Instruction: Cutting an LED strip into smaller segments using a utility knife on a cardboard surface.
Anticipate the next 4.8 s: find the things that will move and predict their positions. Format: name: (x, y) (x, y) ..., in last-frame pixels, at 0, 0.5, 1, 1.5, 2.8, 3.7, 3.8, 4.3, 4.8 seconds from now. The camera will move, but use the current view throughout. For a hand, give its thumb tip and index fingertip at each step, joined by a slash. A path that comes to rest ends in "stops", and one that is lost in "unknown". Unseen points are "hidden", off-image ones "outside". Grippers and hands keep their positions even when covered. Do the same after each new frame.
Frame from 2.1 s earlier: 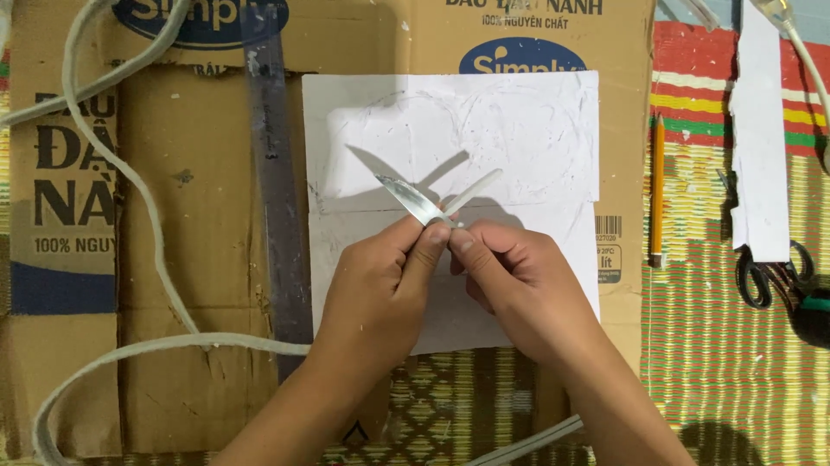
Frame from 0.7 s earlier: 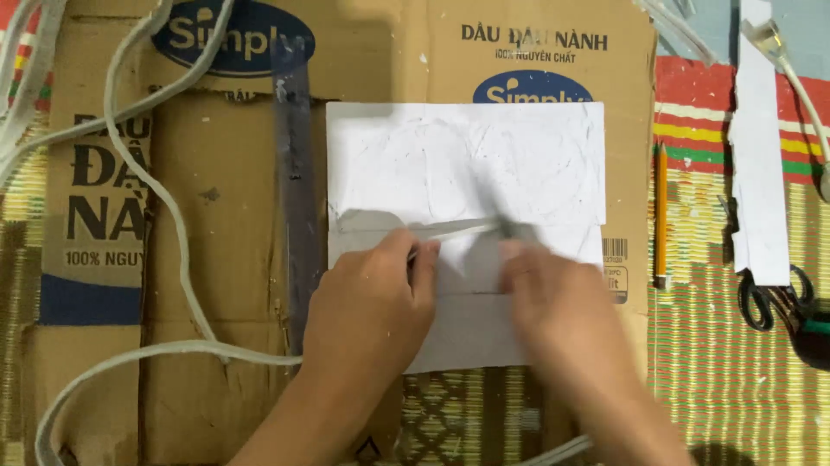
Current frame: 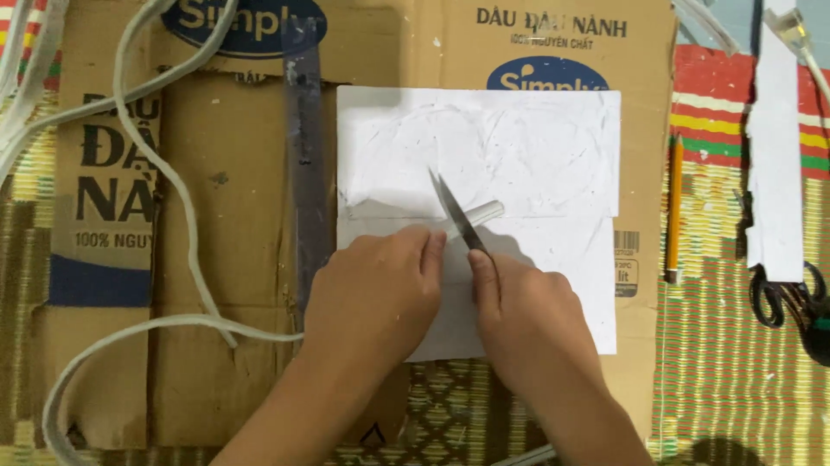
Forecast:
small knife with orange handle: (472, 241) (475, 239) (480, 239) (480, 238) (473, 235) (493, 225) (493, 225) (474, 233) (471, 232)
left hand: (439, 238)/(415, 289) (440, 243)/(414, 290) (431, 241)/(404, 292) (427, 258)/(395, 305) (448, 256)/(425, 291) (429, 259)/(397, 300) (419, 258)/(393, 307) (430, 248)/(404, 293) (441, 231)/(414, 278)
right hand: (476, 257)/(482, 306) (484, 256)/(498, 298) (485, 256)/(519, 307) (486, 254)/(510, 304) (478, 253)/(502, 300) (495, 243)/(517, 301) (496, 240)/(520, 299) (483, 247)/(506, 306) (481, 250)/(505, 305)

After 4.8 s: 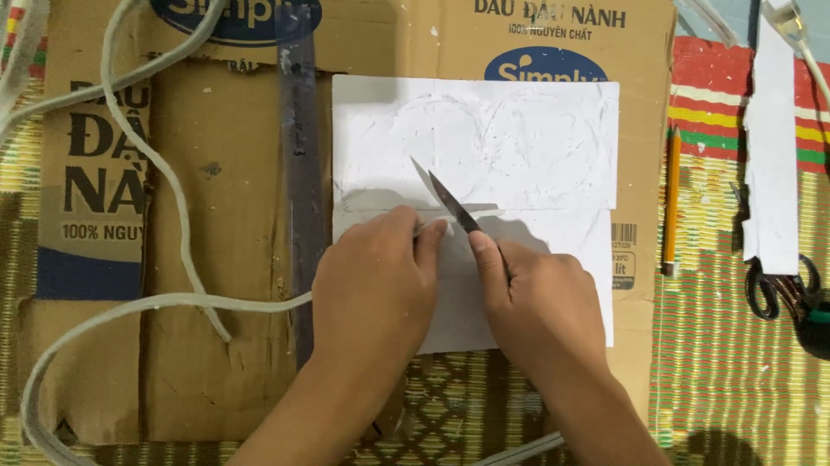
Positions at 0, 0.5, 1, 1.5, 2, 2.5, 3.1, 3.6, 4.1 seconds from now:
small knife with orange handle: (468, 224) (488, 218) (479, 224) (466, 228) (481, 218) (474, 222) (478, 223) (481, 220) (469, 229)
long white LED strip: (450, 221) (431, 201) (454, 225) (456, 219) (465, 228) (443, 216) stops
left hand: (438, 223)/(411, 270) (408, 211)/(383, 250) (452, 239)/(443, 249) (461, 232)/(465, 261) (450, 233)/(457, 281) (440, 226)/(436, 266) (441, 230)/(447, 277) (431, 227)/(435, 278) (429, 228)/(434, 271)
right hand: (478, 242)/(502, 297) (492, 233)/(502, 282) (479, 242)/(480, 257) (479, 246)/(485, 277) (487, 237)/(498, 280) (484, 239)/(495, 272) (484, 239)/(495, 271) (488, 237)/(498, 277) (472, 239)/(492, 292)

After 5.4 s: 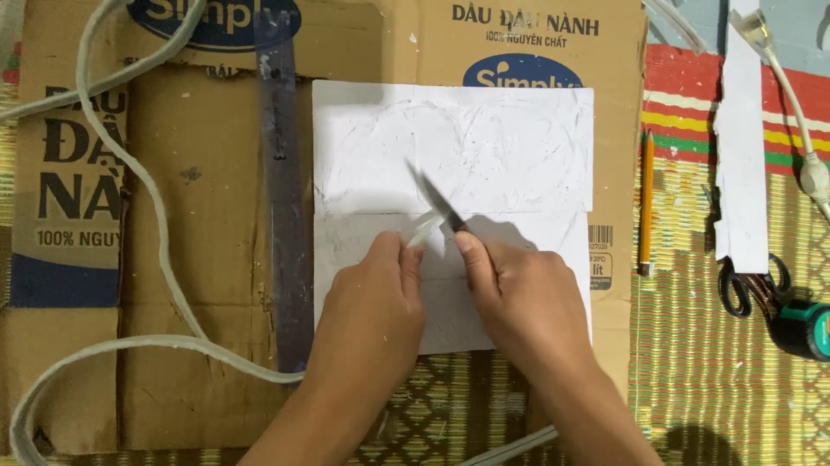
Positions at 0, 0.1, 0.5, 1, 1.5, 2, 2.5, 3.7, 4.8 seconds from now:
small knife with orange handle: (455, 224) (448, 228) (436, 237) (456, 239) (454, 229) (458, 224) (465, 218) (458, 225) (460, 229)
long white LED strip: (421, 233) (421, 236) (437, 216) (458, 217) (467, 210) (470, 208) (472, 207) (479, 206) (481, 212)
left hand: (417, 247)/(410, 290) (424, 246)/(412, 283) (431, 238)/(438, 259) (440, 256)/(459, 267) (451, 236)/(447, 272) (455, 231)/(463, 269) (462, 229)/(471, 227) (455, 241)/(490, 228) (458, 235)/(455, 287)
right hand: (464, 242)/(497, 296) (460, 243)/(495, 304) (447, 247)/(444, 277) (467, 249)/(452, 272) (471, 245)/(456, 264) (474, 244)/(455, 255) (480, 238)/(469, 247) (472, 241)/(489, 148) (473, 250)/(494, 142)

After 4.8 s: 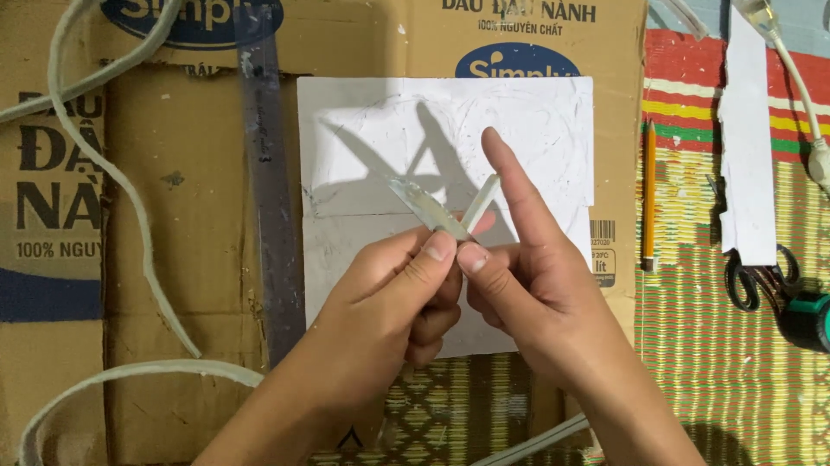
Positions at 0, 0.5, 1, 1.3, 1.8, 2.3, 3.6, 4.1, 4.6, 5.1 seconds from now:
small knife with orange handle: (454, 229) (453, 250) (453, 240) (450, 237) (456, 231) (451, 227) (474, 222) (489, 217) (487, 229) (500, 213)
long white LED strip: (476, 211) (473, 218) (471, 213) (473, 210) (477, 207) (474, 203) (458, 241) (468, 247) (461, 243) (462, 238)
left hand: (451, 236)/(450, 291) (467, 251)/(490, 213) (452, 250)/(492, 214) (450, 250)/(490, 224) (449, 248)/(495, 238) (444, 242)/(488, 225) (450, 256)/(459, 292) (459, 267)/(489, 295) (448, 258)/(455, 300) (444, 255)/(501, 260)
right hand: (467, 251)/(488, 136) (463, 267)/(479, 139) (461, 260)/(467, 146) (460, 254)/(466, 159) (468, 249)/(487, 139) (465, 245)/(489, 134) (488, 241)/(469, 169) (497, 240)/(480, 168) (506, 249)/(484, 171) (514, 233)/(492, 184)

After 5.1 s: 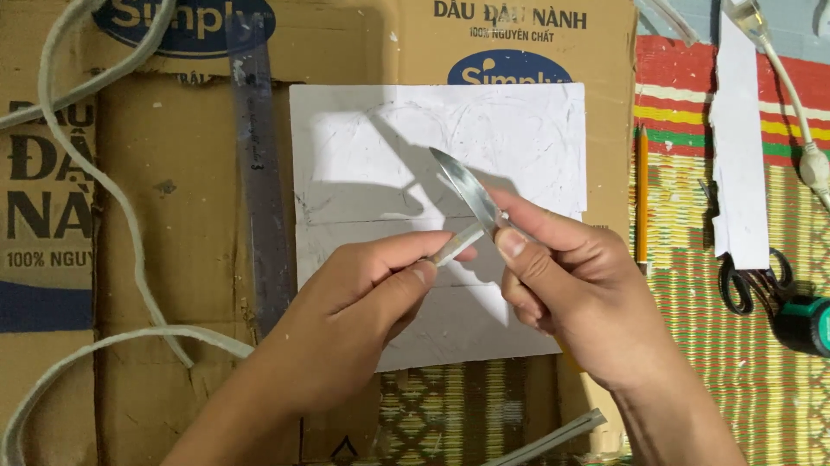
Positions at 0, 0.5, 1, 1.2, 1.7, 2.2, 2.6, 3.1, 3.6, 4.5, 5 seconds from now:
small knife with orange handle: (493, 220) (490, 220) (478, 221) (457, 242) (483, 217) (513, 224) (520, 252) (462, 265) (461, 256) (460, 249) (453, 261)
long white LED strip: (454, 246) (454, 249) (455, 248) (469, 225) (458, 251) (456, 240) (454, 242) (472, 258) (469, 249) (452, 259) (463, 249)
left hand: (436, 263)/(494, 267) (437, 269)/(493, 272) (438, 268)/(479, 283) (442, 266)/(448, 306) (445, 260)/(493, 260) (446, 247)/(459, 284) (439, 250)/(429, 289) (456, 271)/(451, 311) (451, 268)/(452, 298) (450, 267)/(469, 275) (446, 268)/(454, 294)
right hand: (507, 240)/(485, 190) (503, 243)/(483, 186) (490, 251)/(474, 174) (472, 268)/(471, 163) (486, 237)/(468, 180) (510, 229)/(508, 196) (534, 271)/(517, 225) (476, 288)/(478, 228) (473, 275)/(458, 229) (472, 267)/(459, 224) (465, 280)/(456, 223)

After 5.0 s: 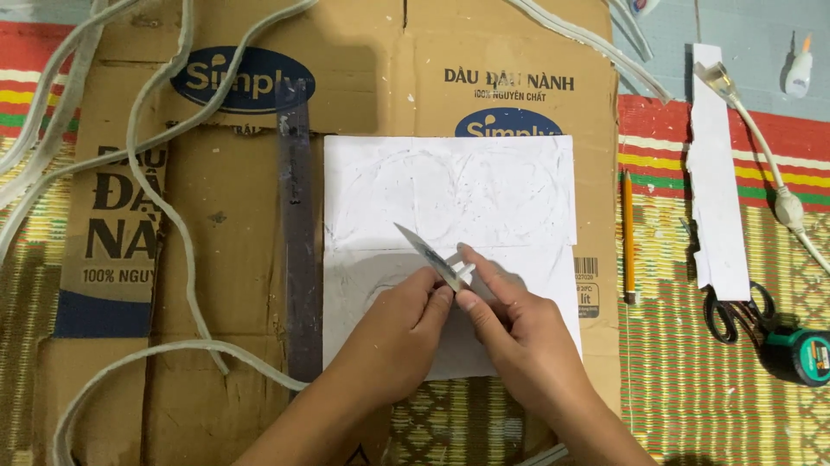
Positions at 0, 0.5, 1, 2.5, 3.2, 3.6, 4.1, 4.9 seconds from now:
left hand: (449, 287)/(455, 310) (452, 286)/(463, 296) (452, 289)/(462, 307) (452, 286)/(467, 296) (440, 295)/(457, 319) (437, 297)/(452, 324) (441, 296)/(432, 320) (447, 285)/(452, 313)

